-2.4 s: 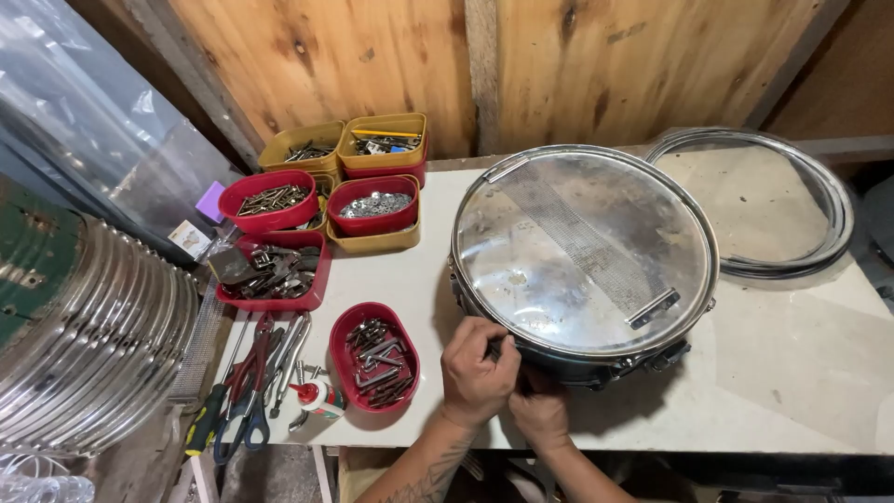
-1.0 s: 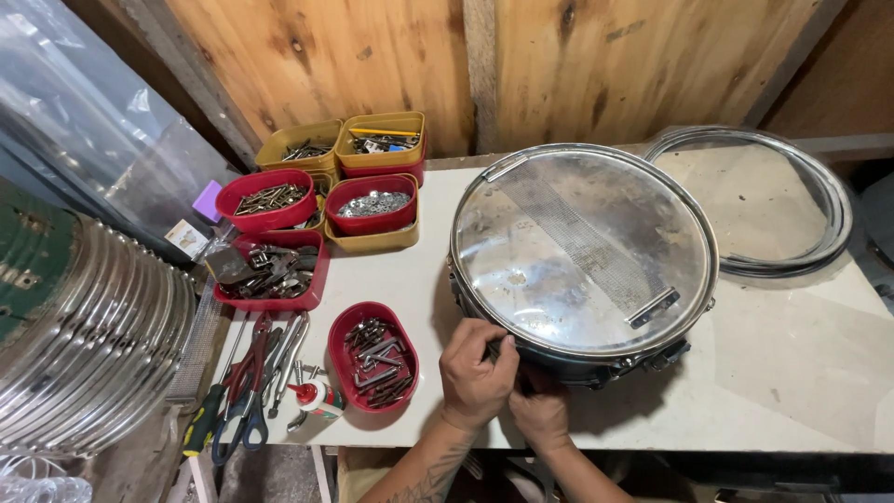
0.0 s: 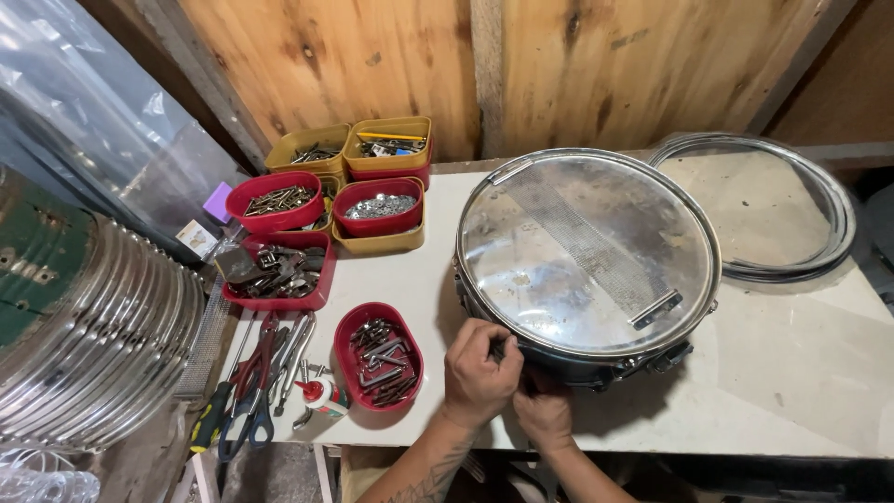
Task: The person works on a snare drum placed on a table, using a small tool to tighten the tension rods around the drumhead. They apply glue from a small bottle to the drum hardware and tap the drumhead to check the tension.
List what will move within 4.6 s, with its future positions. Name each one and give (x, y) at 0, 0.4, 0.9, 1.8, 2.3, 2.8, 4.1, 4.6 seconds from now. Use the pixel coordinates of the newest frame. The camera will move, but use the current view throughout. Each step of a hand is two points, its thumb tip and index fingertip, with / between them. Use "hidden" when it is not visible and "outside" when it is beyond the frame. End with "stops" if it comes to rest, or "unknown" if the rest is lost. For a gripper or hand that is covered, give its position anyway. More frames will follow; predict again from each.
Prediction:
snare drum: (588, 261) (588, 261) (582, 260) (582, 277) (538, 278) stops
metal tension rod: hidden hidden hidden hidden hidden hidden (354, 356) (422, 394)
left hand: (510, 338)/(505, 337) (469, 327)/(475, 319) (452, 300)/(461, 285) (464, 354)/(455, 331) (476, 417)/(467, 405) (398, 441)/(390, 432) (333, 405)/(296, 392) (338, 419)/(320, 384)
right hand: (508, 376)/(518, 360) (510, 383)/(524, 380) unknown

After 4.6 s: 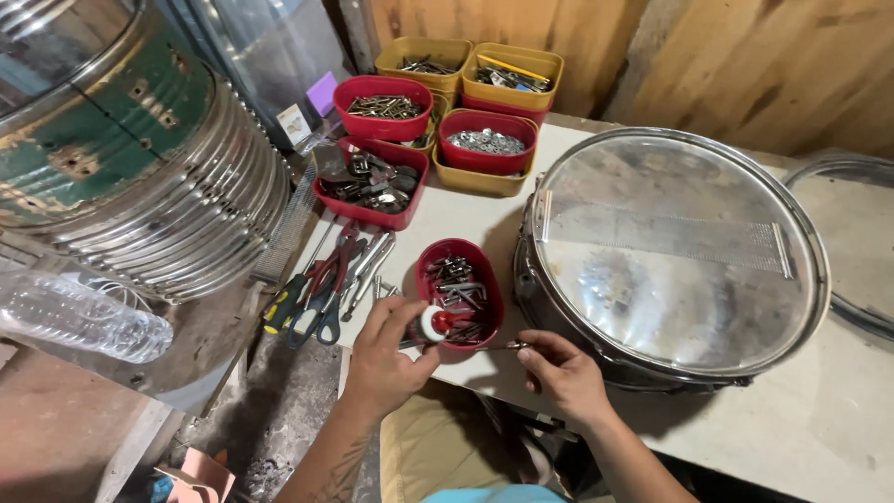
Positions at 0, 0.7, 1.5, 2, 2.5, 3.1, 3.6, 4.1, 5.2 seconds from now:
small white glue bottle with red nozzle: (427, 326) (445, 335) (451, 335) (451, 335) (452, 336) (450, 336) (445, 335) (427, 335) (396, 318)
metal tension rod: (506, 345) (514, 347) (513, 348) (514, 347) (514, 348) (514, 347) (512, 347) (509, 347) (546, 383)
left hand: (431, 346)/(424, 306) (434, 352)/(457, 323) (438, 344)/(461, 324) (438, 344)/(463, 325) (436, 344)/(461, 325) (435, 342)/(460, 326) (432, 346)/(456, 326) (415, 347)/(440, 325) (417, 332)/(390, 309)
right hand: (520, 353)/(518, 340) (520, 358)/(520, 346) (519, 356)/(519, 345) (519, 356)/(519, 345) (519, 356)/(519, 345) (519, 356)/(519, 345) (519, 356)/(519, 345) (520, 355)/(520, 345) (567, 394)/(567, 382)

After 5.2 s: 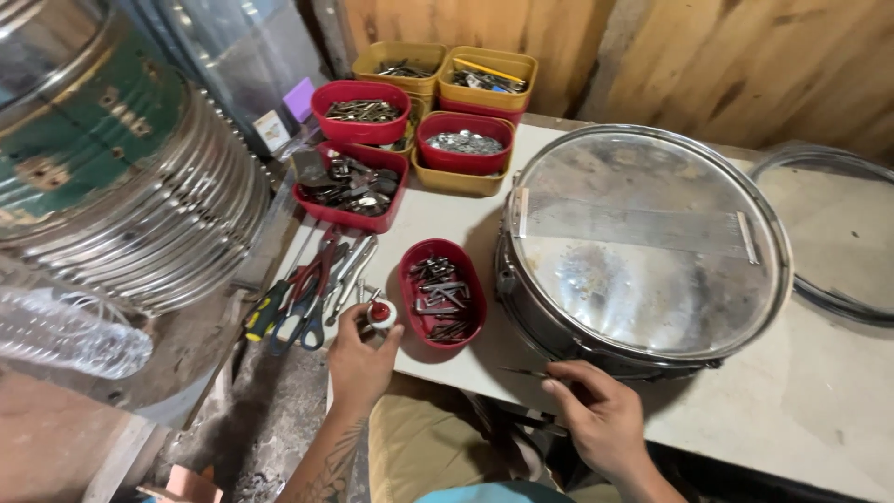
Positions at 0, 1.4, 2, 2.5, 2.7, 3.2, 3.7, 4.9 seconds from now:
metal tension rod: (528, 373) (600, 341) (586, 344) stops
left hand: (400, 330)/(373, 309) (536, 376)/(529, 356) (544, 371)/(542, 350) (551, 359)/(551, 336) (551, 358)/(548, 336) (552, 354)/(546, 330) stops
right hand: (548, 383)/(548, 371) (620, 346)/(611, 330) (600, 348)/(589, 333) (614, 353)/(589, 329) (613, 351)/(589, 329) (613, 355)/(585, 327) (612, 354)/(586, 328) (606, 350)/(591, 329)

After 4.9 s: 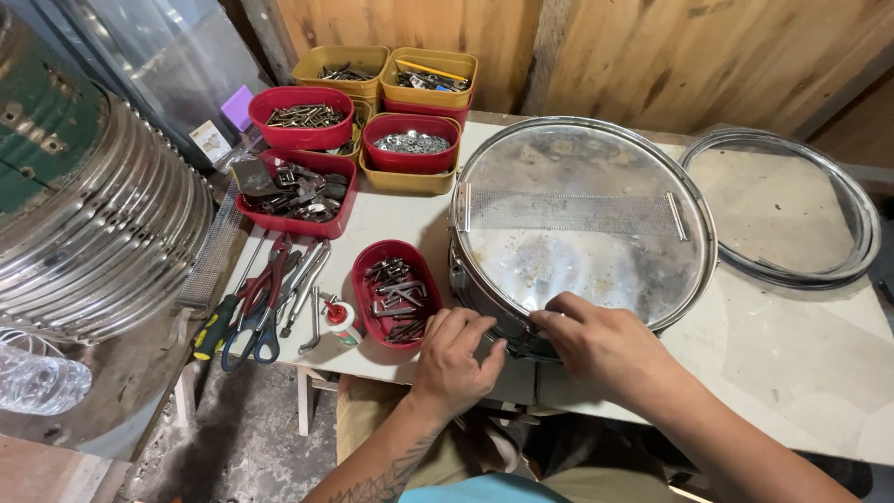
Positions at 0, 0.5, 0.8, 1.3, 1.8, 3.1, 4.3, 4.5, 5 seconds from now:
left hand: (500, 341)/(492, 320) (497, 344)/(500, 321) (496, 349)/(495, 325) (495, 350)/(493, 327) (496, 350)/(494, 323) (572, 334)/(552, 319) (558, 333)/(548, 325) stops
right hand: (549, 335)/(534, 315) (531, 328)/(547, 326) (522, 327)/(553, 323) (530, 326)/(552, 325) (530, 329)/(547, 326) (584, 354)/(619, 364) (614, 377)/(627, 394) (609, 379)/(628, 397) (605, 379)/(623, 396)

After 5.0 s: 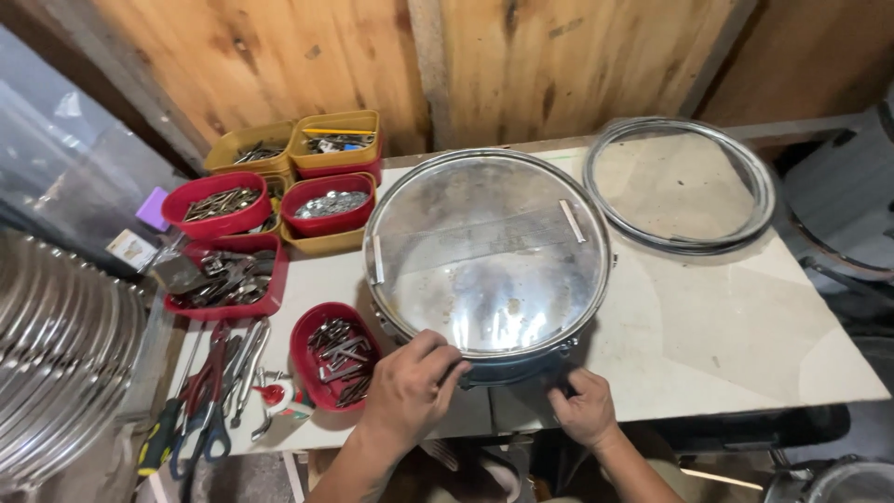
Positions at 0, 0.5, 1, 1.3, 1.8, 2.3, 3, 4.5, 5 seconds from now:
left hand: (468, 365)/(457, 361) (464, 368)/(455, 355) (457, 366)/(452, 356) (460, 365)/(454, 355) (453, 367)/(449, 366) (465, 364)/(450, 362) (452, 373)/(460, 360) (458, 327)/(449, 320) (450, 324)/(448, 322)
right hand: (554, 388)/(573, 400) (595, 344)/(612, 368) (561, 216)/(582, 191) (567, 213)/(580, 192) (570, 210)/(581, 192) (580, 211)/(601, 201) (637, 254)/(644, 245) (491, 339)/(486, 330) (488, 336)/(484, 333)

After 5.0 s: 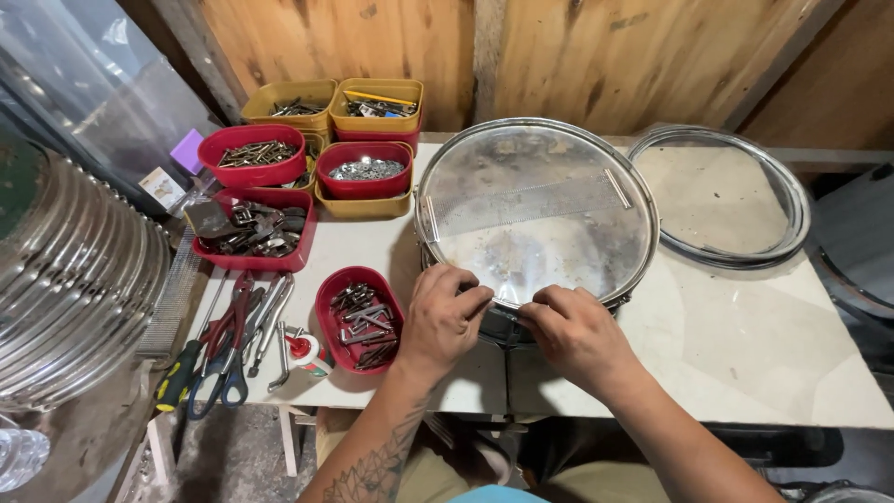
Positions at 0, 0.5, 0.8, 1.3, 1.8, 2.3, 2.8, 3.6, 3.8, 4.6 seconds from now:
small white glue bottle with red nozzle: (309, 355) (309, 355) (309, 355) (309, 355) (309, 355) (309, 355) (309, 355) (295, 349) (275, 329) (295, 294)
left hand: (490, 299)/(488, 298) (486, 299)/(486, 295) (487, 300)/(486, 294) (484, 303)/(485, 289) (526, 319)/(510, 319) (364, 307)/(369, 314) (266, 386)/(272, 372) (316, 368)/(294, 330) (303, 336)/(284, 319) (310, 345)/(314, 340)
right hand: (528, 316)/(525, 312) (521, 314)/(535, 311) (505, 308)/(532, 310) (538, 360)/(554, 377) (612, 347)/(611, 366) (608, 348)/(610, 365) (607, 348)/(609, 363) stops

